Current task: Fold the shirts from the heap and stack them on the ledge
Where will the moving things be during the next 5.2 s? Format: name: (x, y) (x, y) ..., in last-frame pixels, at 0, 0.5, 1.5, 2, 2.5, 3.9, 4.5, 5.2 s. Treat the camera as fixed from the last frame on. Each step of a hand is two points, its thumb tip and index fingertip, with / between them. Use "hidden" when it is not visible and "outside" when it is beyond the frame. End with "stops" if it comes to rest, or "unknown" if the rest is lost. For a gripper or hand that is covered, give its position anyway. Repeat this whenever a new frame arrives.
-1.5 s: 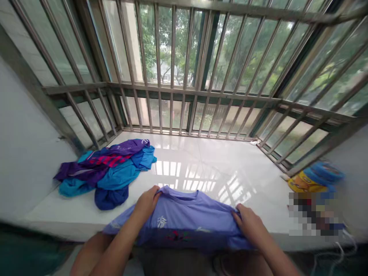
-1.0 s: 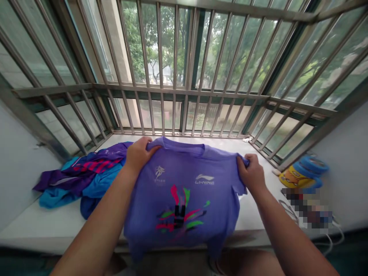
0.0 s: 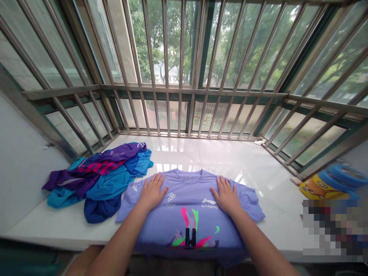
left hand: (165, 188)/(164, 176) (168, 182)/(166, 171) (136, 186)/(138, 182) (128, 176)/(126, 174) (140, 186)/(138, 186) (160, 182)/(162, 175) (180, 185)/(181, 174) (182, 183)/(184, 174)
right hand: (212, 188)/(217, 179) (210, 182)/(214, 173) (210, 180)/(215, 171) (212, 181)/(216, 172) (215, 181)/(218, 173) (210, 180)/(217, 173) (244, 185)/(248, 188) (230, 213)/(221, 208)

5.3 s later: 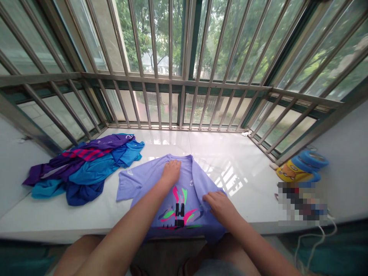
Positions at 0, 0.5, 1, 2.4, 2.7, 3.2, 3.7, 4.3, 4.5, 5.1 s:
left hand: (178, 169)/(181, 163) (189, 164)/(193, 158) (191, 167)/(194, 163) (218, 216)/(215, 204) (222, 230)/(219, 205) (208, 211)/(214, 202) (212, 215)/(215, 210) (220, 225)/(219, 207) (218, 234)/(221, 207) (173, 212)/(178, 207)
right hand: (213, 205)/(204, 202) (217, 211)/(210, 202) (227, 199)/(226, 196) (229, 204)/(228, 202) (222, 204)/(225, 210) (224, 203)/(223, 192) (230, 196)/(222, 192) (197, 179)/(194, 169) (191, 172)/(193, 162) (192, 168)/(196, 159)

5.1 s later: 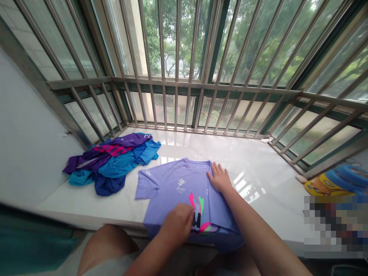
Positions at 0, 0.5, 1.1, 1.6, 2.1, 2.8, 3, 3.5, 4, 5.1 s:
left hand: (190, 215)/(195, 210) (150, 170)/(148, 172) (147, 201)/(155, 186) (152, 197)/(159, 184) (151, 198)/(159, 194) (152, 200)/(161, 199) (153, 197)/(161, 193) (153, 194)/(158, 196) (152, 194)/(157, 197) (190, 170)/(189, 163)
right hand: (208, 172)/(211, 163) (208, 172)/(212, 163) (208, 172)/(211, 163) (181, 208)/(180, 204) (183, 210)/(181, 207) (181, 159)/(184, 159) (179, 163)/(180, 161) (165, 205)/(167, 206) (162, 214)/(162, 213) (202, 179)/(205, 168)

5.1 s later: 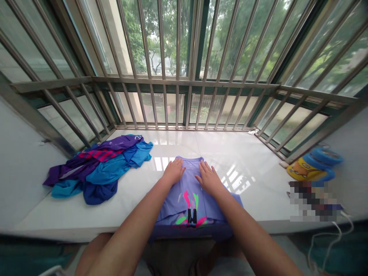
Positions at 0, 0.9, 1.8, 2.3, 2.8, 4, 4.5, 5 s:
lavender printed T-shirt: (191, 199) (187, 194) (186, 200) (186, 200) (186, 197) (187, 197) (188, 195) (191, 192)
left hand: (184, 167)/(183, 161) (170, 147)/(169, 148) (176, 176)/(178, 170) (180, 174)/(177, 164) (180, 170)/(178, 161) (163, 166)/(162, 162) (163, 161)/(161, 159) (158, 157)/(159, 155)
right hand: (196, 175)/(198, 164) (194, 148)/(194, 148) (193, 180)/(192, 171) (193, 174)/(195, 163) (193, 169)/(196, 160) (204, 167)/(202, 157) (210, 161)/(211, 159) (219, 154)/(218, 152)

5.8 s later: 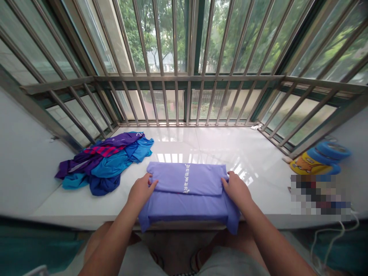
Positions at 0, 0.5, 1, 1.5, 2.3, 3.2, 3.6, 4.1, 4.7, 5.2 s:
lavender printed T-shirt: (189, 193) (189, 192) (189, 195) (191, 187) (190, 188) (192, 199) (195, 177) (195, 180) (191, 180) (192, 183)
left hand: (155, 180)/(152, 177) (156, 186)/(157, 184) (163, 172)/(162, 167) (170, 165)/(167, 157) (143, 223)/(149, 205) (132, 220)/(137, 213) (155, 164)/(154, 166) (167, 170)/(165, 167) (150, 187)/(158, 184) (151, 189)/(154, 180)
right hand: (223, 177)/(227, 174) (225, 171)/(224, 171) (209, 170)/(212, 161) (204, 163)/(205, 156) (233, 216)/(225, 201) (253, 227)/(243, 219) (236, 171)/(236, 177) (222, 176)/(221, 169) (234, 189)/(225, 184) (227, 201)/(224, 189)

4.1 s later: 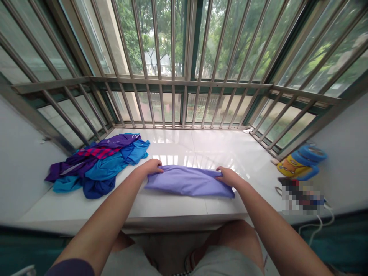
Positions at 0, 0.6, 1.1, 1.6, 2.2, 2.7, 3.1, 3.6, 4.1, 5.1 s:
lavender printed T-shirt: (190, 181) (187, 181) (187, 184) (196, 190) (197, 191) (196, 192) (215, 194) (197, 196) (197, 196) (247, 164)
left hand: (163, 172)/(161, 169) (146, 189)/(154, 186) (148, 190)/(150, 182) (155, 208)/(155, 201) (147, 202)/(150, 196) (157, 210)/(160, 205) (159, 203)/(160, 196) stops
right hand: (216, 177)/(216, 170) (227, 190)/(219, 185) (221, 201)/(218, 190) (213, 200)/(210, 196) (164, 203)/(162, 201) (231, 189)/(237, 191) (248, 178)/(249, 181) (170, 214)/(169, 201) (178, 216)/(173, 200) (255, 156)/(262, 155)

